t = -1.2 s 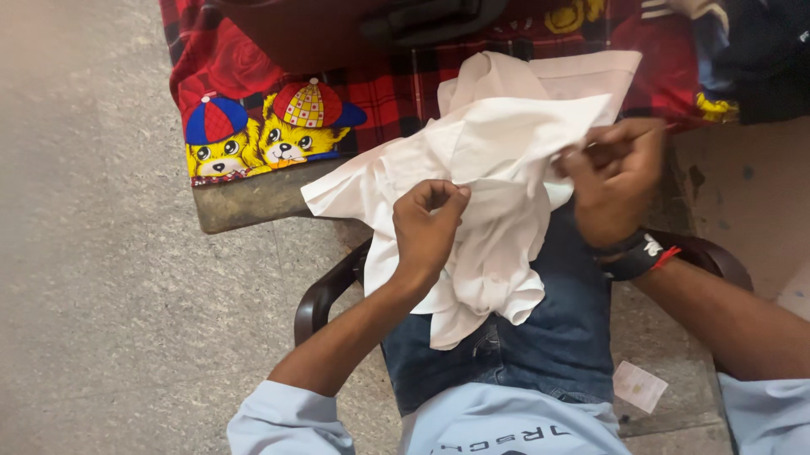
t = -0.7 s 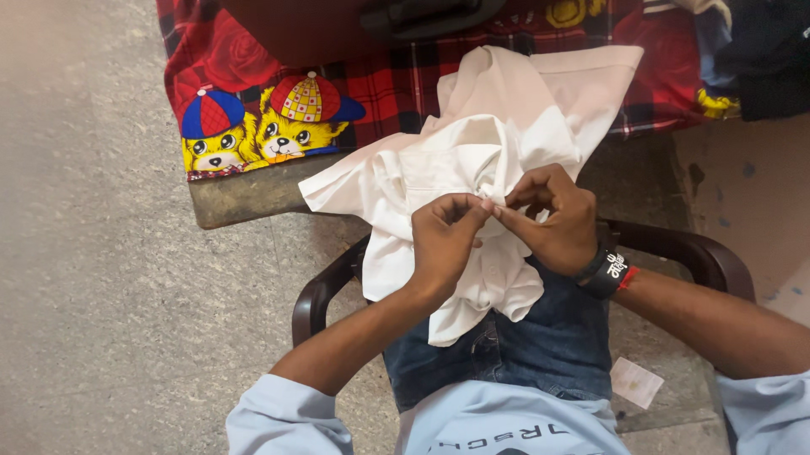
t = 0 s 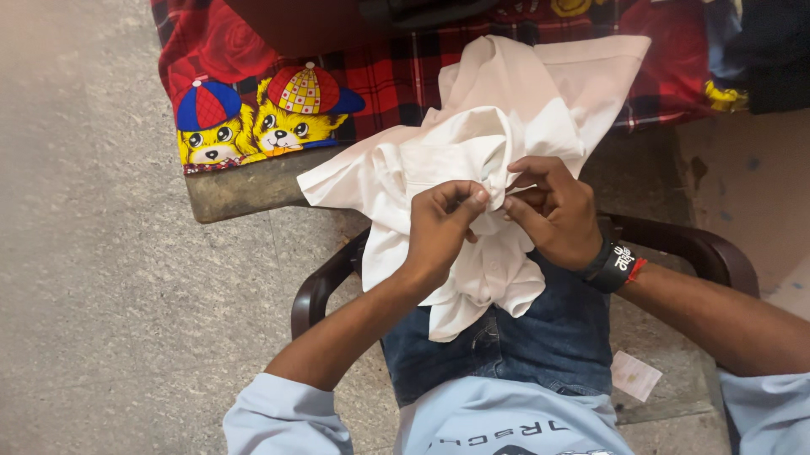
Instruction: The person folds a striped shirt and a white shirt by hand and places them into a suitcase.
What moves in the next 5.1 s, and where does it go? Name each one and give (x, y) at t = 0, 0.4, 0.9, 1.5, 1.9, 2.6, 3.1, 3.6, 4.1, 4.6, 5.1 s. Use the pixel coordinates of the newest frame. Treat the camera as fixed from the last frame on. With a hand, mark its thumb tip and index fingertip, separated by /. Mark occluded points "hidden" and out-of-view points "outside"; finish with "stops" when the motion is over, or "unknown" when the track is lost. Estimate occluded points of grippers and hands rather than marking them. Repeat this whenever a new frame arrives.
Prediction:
left hand: (484, 194)/(488, 197) (489, 198)/(495, 207) (497, 208)/(491, 195) (496, 212)/(491, 191) (498, 216)/(493, 205) (490, 203)/(495, 203) (462, 171)/(435, 157) (447, 151)/(435, 159) (427, 176)/(406, 140) (431, 152)/(435, 152) (421, 142)/(437, 147)
right hand: (509, 201)/(514, 166) (504, 210)/(513, 171) (499, 212)/(513, 180) (499, 210)/(511, 178) (502, 211)/(508, 183) (508, 201)/(521, 172) (543, 185)/(519, 158) (529, 167)/(550, 155) (554, 129)/(566, 123) (555, 135)/(560, 131) (566, 123)/(560, 127)

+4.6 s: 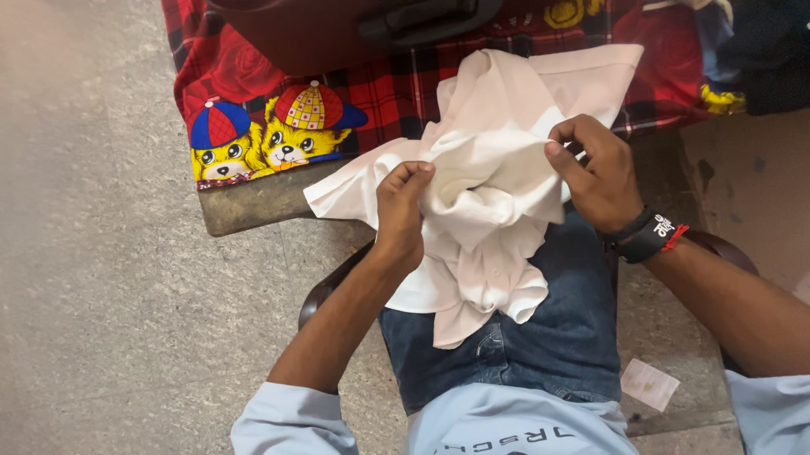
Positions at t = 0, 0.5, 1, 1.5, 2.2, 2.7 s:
left hand: (431, 165)/(434, 165) (420, 155)/(435, 160) (443, 176)/(435, 168) (402, 165)/(402, 148) (479, 203)/(474, 191) (451, 184)/(437, 150)
right hand: (549, 146)/(554, 143) (560, 134)/(554, 138) (550, 144)/(563, 134) (560, 149)/(572, 124) (524, 190)/(526, 143) (560, 141)/(561, 143)

